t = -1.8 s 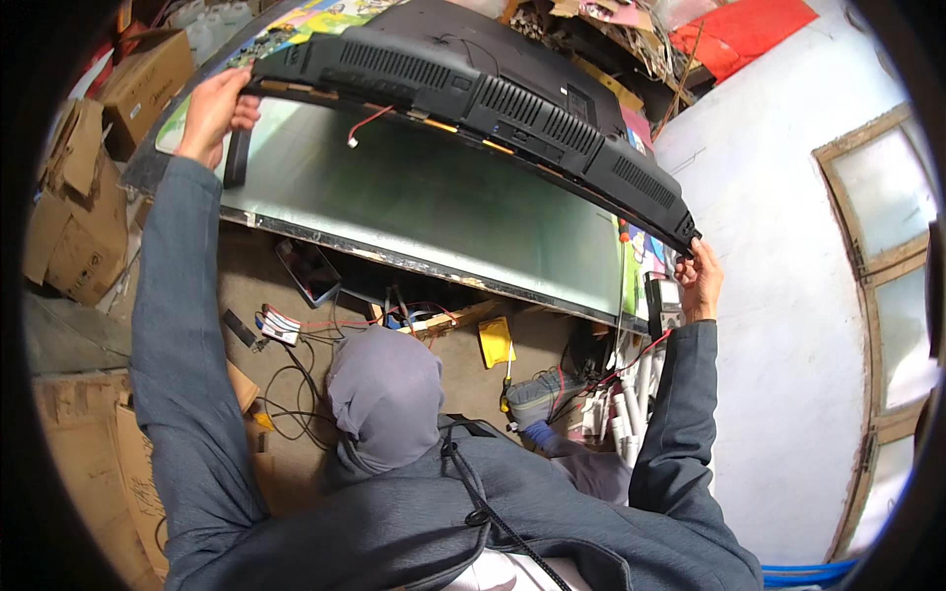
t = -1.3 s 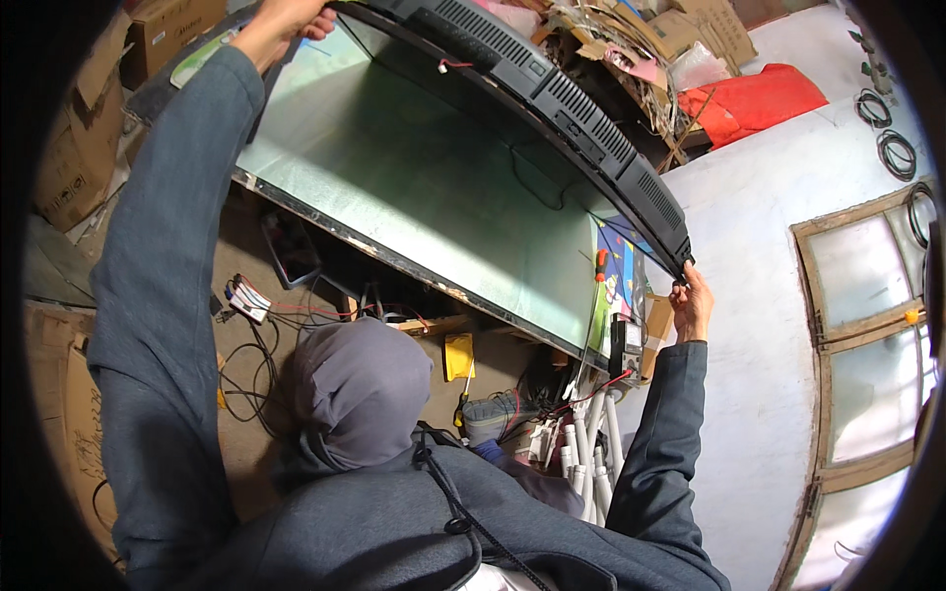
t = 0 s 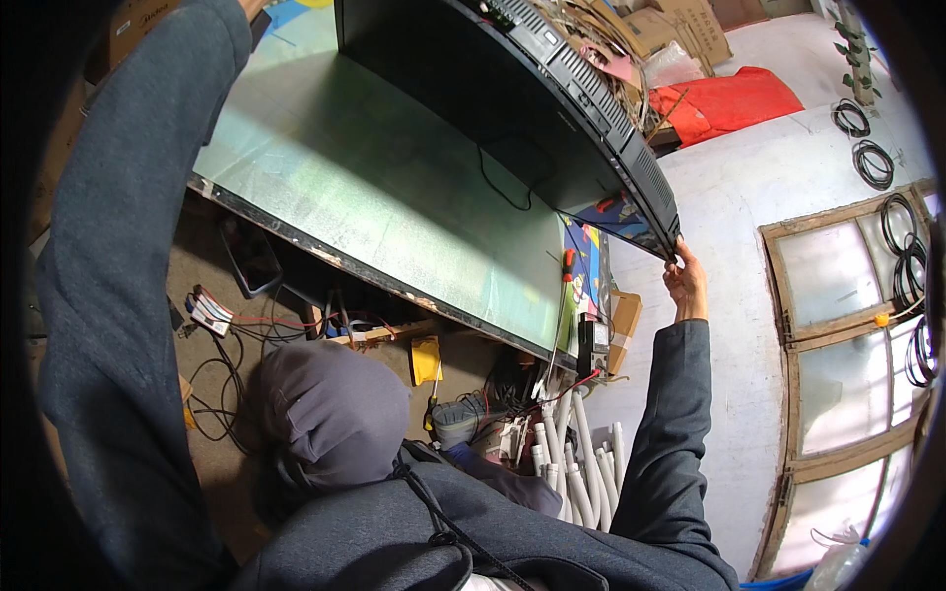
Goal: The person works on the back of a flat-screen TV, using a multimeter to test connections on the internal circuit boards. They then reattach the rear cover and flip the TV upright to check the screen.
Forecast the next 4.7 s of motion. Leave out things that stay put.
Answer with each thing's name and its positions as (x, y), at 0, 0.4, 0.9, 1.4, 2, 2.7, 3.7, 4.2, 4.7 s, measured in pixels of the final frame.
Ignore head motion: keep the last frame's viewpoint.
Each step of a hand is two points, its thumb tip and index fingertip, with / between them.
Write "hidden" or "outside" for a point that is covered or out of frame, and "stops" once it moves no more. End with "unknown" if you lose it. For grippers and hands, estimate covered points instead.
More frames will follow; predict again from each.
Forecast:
black flat-screen TV: (503, 111) (503, 112) (505, 112) (499, 104) (430, 197) (420, 210) stops
left hand: outside outside outside outside (201, 144)/(210, 131) (194, 176)/(199, 164) (191, 176)/(197, 172) stops
right hand: (680, 237)/(672, 245) (679, 234)/(672, 244) (678, 239)/(671, 248) (669, 262)/(656, 272) (573, 331)/(566, 331) (548, 342)/(542, 339) stops

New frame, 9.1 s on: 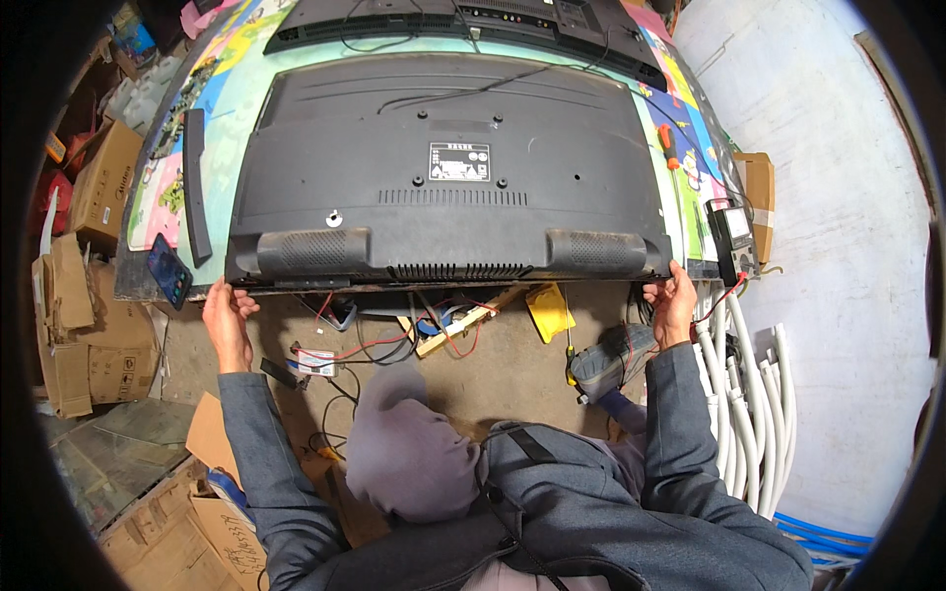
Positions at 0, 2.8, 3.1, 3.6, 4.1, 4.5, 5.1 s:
black flat-screen TV: (451, 171) (450, 217) (454, 213) (453, 210) (449, 204) (451, 199) (454, 190)
left hand: (223, 285)/(229, 274) (219, 314)/(224, 303) (219, 312)/(224, 303) (220, 315)/(223, 303) (220, 311)/(224, 299) (221, 307)/(225, 295) (223, 299)/(226, 287)

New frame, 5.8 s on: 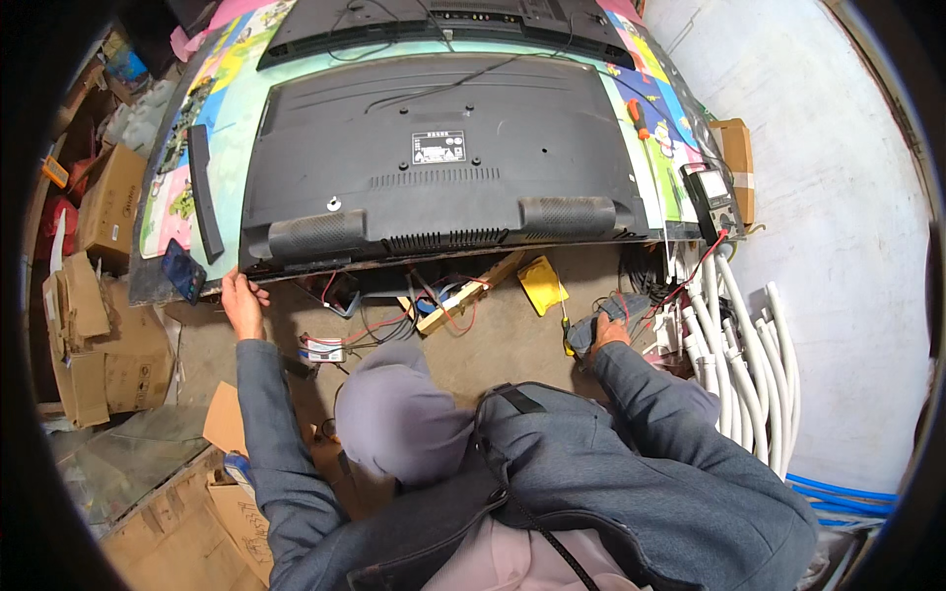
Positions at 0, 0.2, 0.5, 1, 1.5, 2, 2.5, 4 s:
black flat-screen TV: (439, 160) (440, 159) (440, 157) (438, 158) (431, 158) (443, 158) (435, 154) (615, 106)
left hand: (240, 274)/(242, 265) (240, 272)/(244, 263) (242, 271)/(244, 262) (240, 272)/(244, 262) (223, 276)/(227, 271) (242, 235)/(243, 243) (243, 213)/(240, 234) (288, 216)/(314, 219)
right hand: (594, 346)/(605, 318) (595, 346)/(605, 319) (597, 344)/(604, 320) (593, 347)/(601, 322) (638, 267)/(640, 273) (652, 218)/(650, 229) (636, 188)/(636, 205) (879, 107)/(856, 96)

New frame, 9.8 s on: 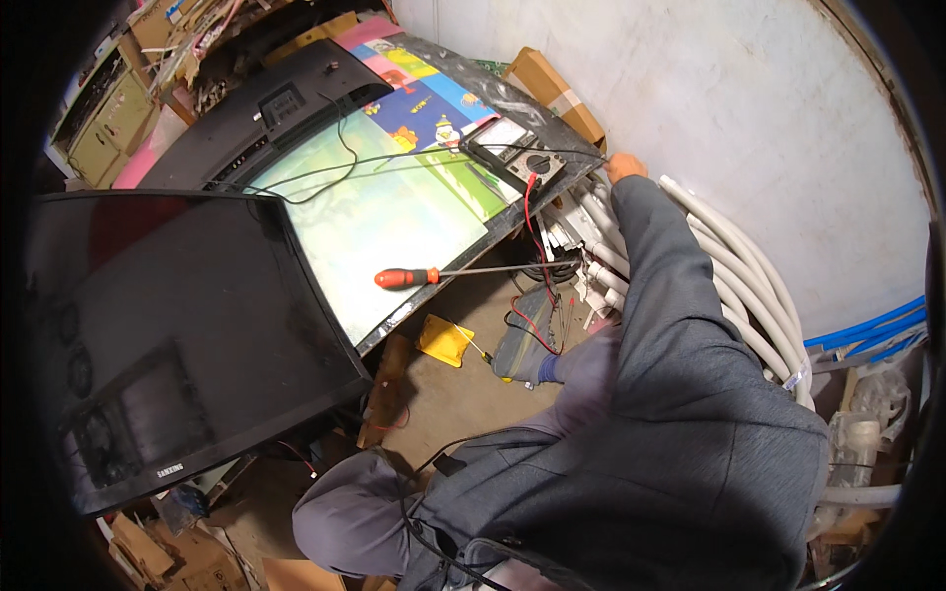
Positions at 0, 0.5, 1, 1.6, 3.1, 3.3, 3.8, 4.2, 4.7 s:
black flat-screen TV: hidden hidden (159, 353) (165, 382) (246, 317) (259, 312) (262, 322) stops
black power cord: (429, 152) (406, 310) (332, 254) (320, 243) (430, 143) (433, 147) hidden hidden hidden
right hand: (606, 163)/(610, 165) (534, 273)/(520, 277) (374, 347)/(365, 355) (376, 331)/(367, 337) (495, 184)/(504, 193) (504, 178)/(512, 184) (513, 187)/(505, 187) (557, 212)/(550, 197) (566, 281)/(564, 253)

